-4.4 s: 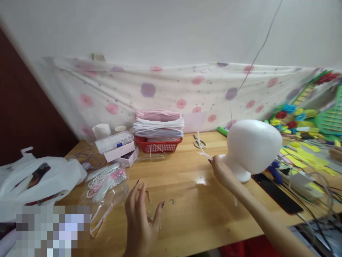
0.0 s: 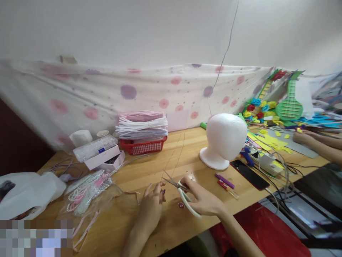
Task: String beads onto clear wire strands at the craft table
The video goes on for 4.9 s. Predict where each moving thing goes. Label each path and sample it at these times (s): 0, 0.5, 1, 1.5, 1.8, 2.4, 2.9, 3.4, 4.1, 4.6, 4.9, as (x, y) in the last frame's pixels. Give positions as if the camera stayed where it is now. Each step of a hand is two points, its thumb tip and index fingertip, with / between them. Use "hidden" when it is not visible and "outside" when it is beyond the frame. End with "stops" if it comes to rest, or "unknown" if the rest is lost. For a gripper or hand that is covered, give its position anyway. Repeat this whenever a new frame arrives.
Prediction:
white-handled scissors: (182, 192) (171, 190) (172, 195) (173, 195) (172, 194) (175, 196) (174, 196) (176, 197) (196, 184) (199, 188) (199, 188)
single clear wire strand: hidden hidden hidden hidden hidden (186, 160) (183, 156) (176, 136) (159, 145) (163, 159) (164, 175)
left hand: (160, 191)/(165, 185) (157, 195)/(165, 197) (157, 198)/(168, 196) (158, 197)/(163, 197) (145, 191)/(147, 187) (188, 160)/(190, 164) (187, 153)/(188, 159) (182, 133)/(182, 140) (164, 138)/(164, 141) (167, 150)/(168, 152) (157, 183)/(156, 178)
right hand: (180, 203)/(184, 192) (169, 206)/(172, 188) (173, 203)/(173, 191) (173, 200)/(177, 194) (173, 199)/(177, 194) (171, 204)/(176, 194) (173, 201)/(176, 194) (172, 207)/(177, 194) (198, 185)/(202, 188) (165, 198)/(161, 190) (165, 192)/(162, 193)

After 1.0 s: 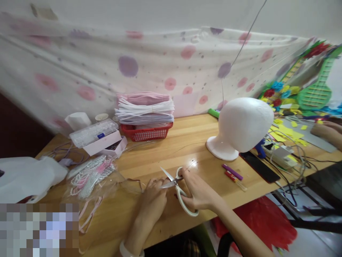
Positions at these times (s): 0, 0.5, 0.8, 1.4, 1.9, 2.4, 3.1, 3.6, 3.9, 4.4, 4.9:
white-handled scissors: (179, 187) (179, 185) (179, 185) (182, 188) (180, 187) (183, 189) (203, 174) (207, 180) stops
single clear wire strand: hidden hidden hidden (195, 151) (194, 146) (190, 124) (167, 133) (171, 149) (171, 165) (176, 171) (172, 175)
left hand: (162, 187)/(173, 186) (163, 185)/(168, 185) (150, 181)/(152, 177) (199, 151)/(200, 155) (200, 144)/(198, 150) (199, 120)/(197, 128) (174, 125)/(173, 129) (177, 139)/(177, 141) (163, 174)/(161, 168) (153, 188)/(157, 194) (171, 190)/(170, 200)
right hand: (179, 194)/(179, 182) (179, 190)/(183, 185) (178, 189)/(183, 184) (176, 194)/(183, 184) (178, 191)/(182, 184) (178, 198)/(183, 185) (205, 176)/(209, 179) (171, 190)/(166, 180) (171, 183)/(168, 183) (176, 174)/(176, 172) (173, 176)/(170, 177)

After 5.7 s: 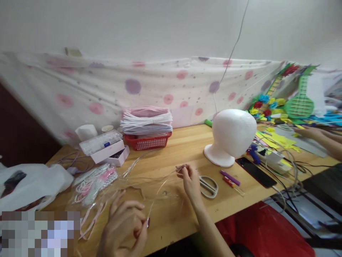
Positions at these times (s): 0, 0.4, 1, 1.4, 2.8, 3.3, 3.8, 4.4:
white-handled scissors: (206, 186) (206, 186) (206, 186) (206, 186) (201, 183) (234, 190) (183, 193) (99, 197)
single clear wire strand: (162, 186) (163, 178) (176, 164) (176, 162) hidden (92, 98) (87, 57) (56, 17)
right hand: (183, 166)/(180, 169) (183, 156)/(180, 159) (178, 152)/(176, 165) (183, 147)/(179, 160) (208, 186)/(208, 186) (233, 168)/(241, 178) unknown

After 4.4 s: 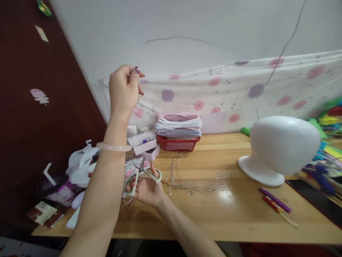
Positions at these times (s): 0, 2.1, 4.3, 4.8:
white-handled scissors: (142, 176) hidden (223, 197) (223, 197)
bundle of clear wire strands: (193, 186) (193, 186) (250, 126) (242, 137)
single clear wire strand: (140, 64) (180, 102) hidden (138, 112)
left hand: (136, 69)/(143, 78) (171, 110)/(175, 113) unknown

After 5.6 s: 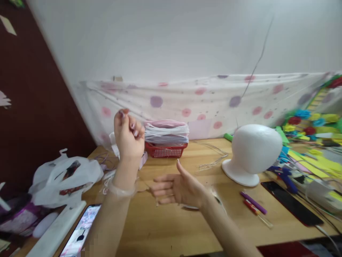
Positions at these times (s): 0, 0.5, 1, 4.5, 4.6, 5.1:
single clear wire strand: (121, 113) (132, 178) (124, 180) (217, 185) (217, 178) (222, 176)
left hand: (127, 110)/(127, 113) (103, 168)/(100, 173) (96, 169)/(94, 172) unknown
right hand: (177, 157)/(160, 178) (171, 179)/(170, 181) (166, 187)/(165, 186) (213, 182)/(218, 200) (219, 178)/(216, 191) (224, 175)/(221, 186)

